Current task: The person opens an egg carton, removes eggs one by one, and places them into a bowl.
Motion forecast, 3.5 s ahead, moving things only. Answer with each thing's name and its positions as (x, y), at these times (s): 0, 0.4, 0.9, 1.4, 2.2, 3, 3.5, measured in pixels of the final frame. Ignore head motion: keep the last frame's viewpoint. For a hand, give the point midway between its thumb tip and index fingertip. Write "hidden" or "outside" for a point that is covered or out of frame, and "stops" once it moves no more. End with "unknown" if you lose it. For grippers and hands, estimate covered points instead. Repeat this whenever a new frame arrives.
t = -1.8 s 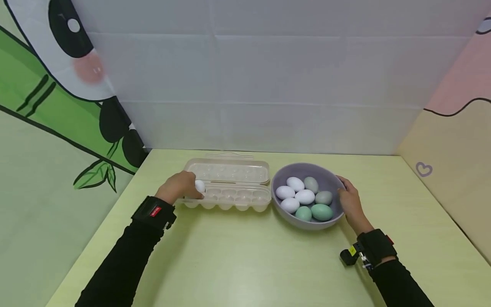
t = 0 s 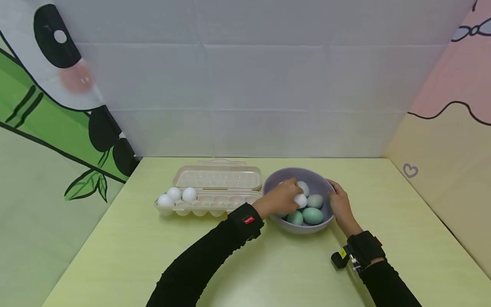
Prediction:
white egg: (189, 195) (189, 195) (189, 195) (189, 195) (190, 194) (194, 179) (252, 173)
left hand: (292, 200) (294, 203) (290, 208) (292, 207) (192, 185) (193, 177) (244, 174)

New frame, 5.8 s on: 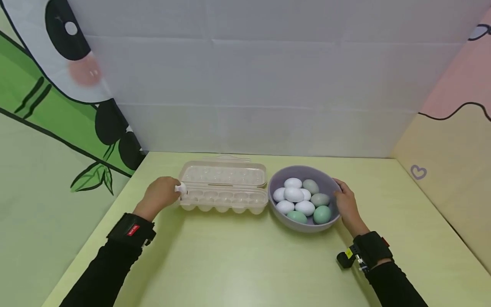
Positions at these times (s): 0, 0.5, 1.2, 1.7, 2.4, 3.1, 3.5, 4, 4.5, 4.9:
white egg: (169, 194) (168, 193) (211, 179) (242, 169) (283, 177) (303, 185) (304, 186) (302, 182) stops
left hand: (176, 190) (172, 196) (195, 179) (237, 166) (277, 174) (296, 185) (297, 185) (280, 169) (211, 170) (177, 184)

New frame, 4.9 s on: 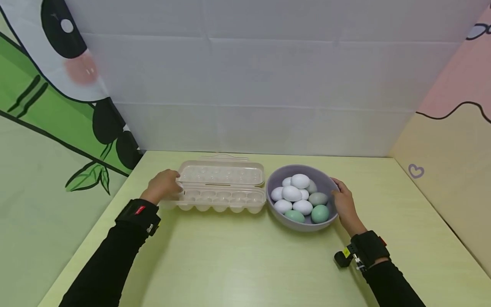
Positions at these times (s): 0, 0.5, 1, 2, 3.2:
white egg: (176, 187) (178, 187) (179, 181) (250, 168) (313, 190)
left hand: (175, 183) (173, 188) (176, 179) (244, 168) (303, 192)

